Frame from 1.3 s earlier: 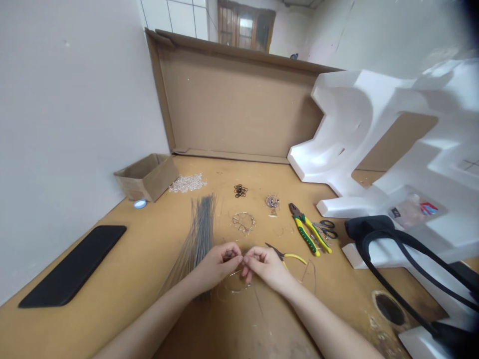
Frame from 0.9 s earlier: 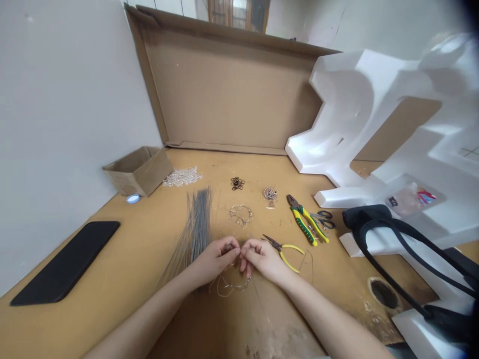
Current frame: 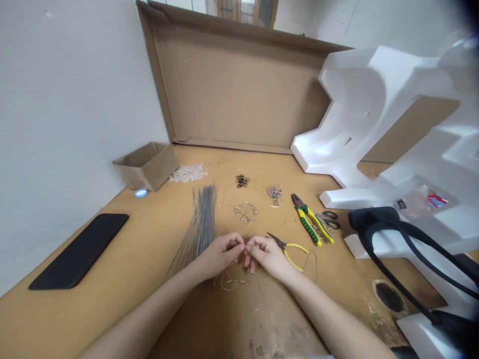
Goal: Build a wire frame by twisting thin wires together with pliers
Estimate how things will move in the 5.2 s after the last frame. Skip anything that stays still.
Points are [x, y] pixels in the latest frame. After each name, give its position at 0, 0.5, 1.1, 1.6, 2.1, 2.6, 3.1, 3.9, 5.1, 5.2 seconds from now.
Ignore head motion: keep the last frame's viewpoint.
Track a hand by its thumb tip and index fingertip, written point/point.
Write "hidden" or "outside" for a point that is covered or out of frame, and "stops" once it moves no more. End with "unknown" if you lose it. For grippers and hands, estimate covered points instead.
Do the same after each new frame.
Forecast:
thin wire frame with silver tube beads: [237, 273] [237, 273] [237, 272] [236, 270] [234, 248] [232, 247] [229, 245] [228, 238] [241, 259] [241, 259]
left hand: [245, 247]/[243, 253] [245, 247]/[243, 253] [245, 246]/[243, 252] [244, 243]/[241, 249] [228, 221]/[226, 228] [226, 219]/[224, 226] [223, 217]/[222, 222] [216, 215]/[217, 220] [237, 237]/[240, 242] [237, 236]/[239, 242]
right hand: [244, 247]/[247, 255] [244, 247]/[246, 255] [244, 247]/[246, 255] [249, 239]/[245, 252] [252, 236]/[249, 244] [250, 250]/[247, 254] [249, 252]/[245, 254] [247, 245]/[248, 248] [251, 233]/[255, 232] [251, 233]/[254, 232]

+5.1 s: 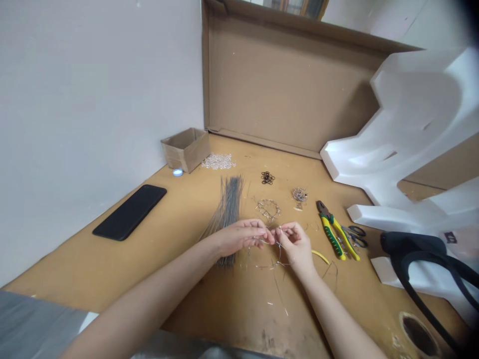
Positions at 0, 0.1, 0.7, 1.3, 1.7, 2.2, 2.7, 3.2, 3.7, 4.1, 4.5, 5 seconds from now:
thin wire frame with silver tube beads: [266, 253] [266, 253] [262, 262] [259, 267] [260, 262] [265, 253] [265, 252] [263, 250] stops
left hand: [266, 232]/[268, 237] [267, 231]/[267, 237] [271, 245]/[270, 250] [262, 239]/[260, 246] [263, 236]/[263, 243] [263, 238]/[261, 244] [263, 234]/[262, 239] [262, 239]/[261, 239] [262, 229]/[261, 235] [266, 230]/[264, 238] [265, 228]/[265, 237] [264, 226]/[265, 235]
right hand: [277, 231]/[280, 231] [277, 231]/[279, 231] [274, 236]/[268, 249] [271, 243]/[269, 243] [274, 243]/[271, 243] [279, 231]/[278, 235] [280, 231]/[278, 235] [281, 231]/[279, 235] [285, 228]/[283, 231] [284, 231]/[283, 232] [284, 232]/[280, 232] [286, 226]/[283, 236]

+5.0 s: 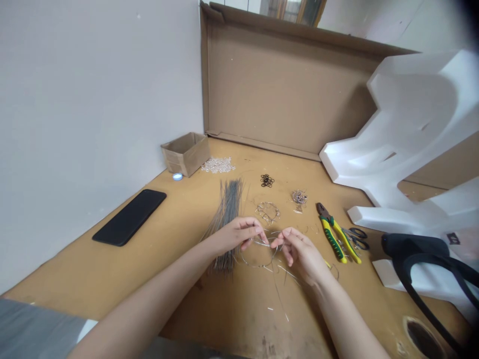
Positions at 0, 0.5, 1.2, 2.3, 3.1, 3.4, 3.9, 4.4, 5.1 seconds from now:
thin wire frame with silver tube beads: [261, 251] [261, 250] [262, 252] [261, 253] [262, 254] [260, 254] [258, 256] [258, 264] [261, 265]
left hand: [263, 229]/[264, 238] [262, 225]/[264, 234] [265, 233]/[266, 239] [268, 236]/[263, 242] [264, 226]/[266, 243] [264, 227]/[266, 244] [265, 228]/[265, 244] [265, 231]/[265, 249] [270, 248]/[268, 249]
right hand: [285, 229]/[282, 239] [284, 234]/[279, 242] [281, 238]/[278, 245] [281, 238]/[277, 245] [287, 239]/[281, 242] [282, 244]/[277, 247] [278, 249]/[268, 245] [280, 249]/[275, 251] [283, 244]/[278, 248]

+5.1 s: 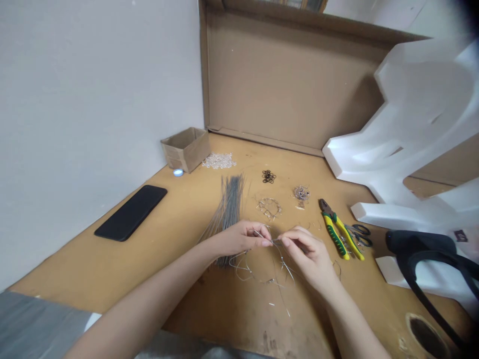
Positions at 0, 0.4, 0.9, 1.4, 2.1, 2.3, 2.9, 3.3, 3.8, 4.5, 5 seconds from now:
left hand: [272, 245]/[270, 246] [272, 247]/[271, 246] [272, 243]/[270, 245] [273, 245]/[268, 248] [271, 240]/[271, 242] [273, 240]/[273, 240] [270, 235]/[271, 235] [272, 241]/[274, 241] [273, 241]/[274, 243] [274, 240]/[271, 244] [273, 239]/[270, 242]
right hand: [285, 241]/[279, 245] [284, 240]/[280, 245] [284, 239]/[280, 244] [283, 244]/[277, 247] [285, 236]/[282, 241] [286, 236]/[285, 241] [281, 249]/[280, 241] [277, 244]/[276, 238] [279, 250]/[275, 240] [280, 246]/[277, 246] [278, 243]/[276, 241]

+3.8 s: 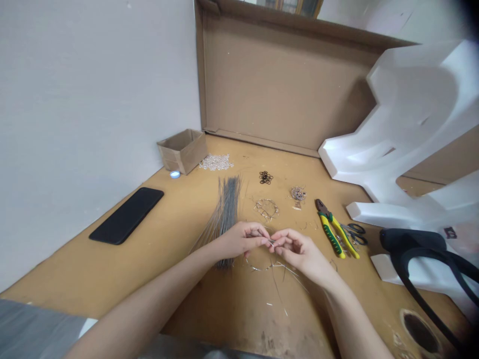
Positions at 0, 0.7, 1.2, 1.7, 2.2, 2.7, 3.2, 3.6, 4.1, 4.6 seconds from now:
thin wire frame with silver tube beads: [266, 256] [262, 259] [264, 259] [263, 256] [265, 256] [265, 257] [264, 256] [262, 257] [266, 247] [266, 241]
left hand: [270, 241]/[271, 243] [271, 240]/[268, 244] [269, 239]/[267, 242] [269, 238]/[266, 242] [269, 239]/[267, 243] [270, 239]/[266, 243] [268, 240]/[266, 243] [269, 241]/[267, 245] [262, 230]/[264, 229] [265, 241]/[260, 245]
right hand: [276, 250]/[272, 240] [277, 246]/[274, 246] [275, 242]/[273, 241] [272, 241]/[270, 243] [274, 239]/[272, 241] [273, 241]/[272, 241] [271, 245]/[271, 242] [271, 251]/[271, 247] [275, 237]/[275, 236] [269, 236]/[269, 234]

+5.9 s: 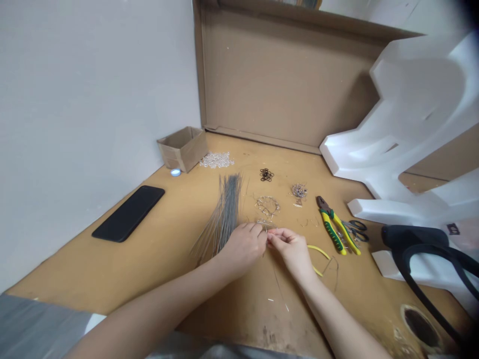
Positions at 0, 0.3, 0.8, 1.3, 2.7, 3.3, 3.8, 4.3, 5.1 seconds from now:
left hand: [264, 238]/[261, 241] [264, 238]/[262, 241] [270, 236]/[269, 243] [276, 243]/[277, 238] [272, 236]/[271, 239] [268, 231]/[270, 237] [269, 228]/[267, 236] [268, 235]/[266, 240] [268, 234]/[270, 242]
right hand: [267, 234]/[268, 235] [267, 234]/[268, 234] [274, 234]/[274, 232] [278, 229]/[278, 228] [274, 234]/[270, 230] [273, 237]/[266, 232] [271, 241]/[262, 237] [275, 233]/[271, 231] [275, 232]/[273, 229]

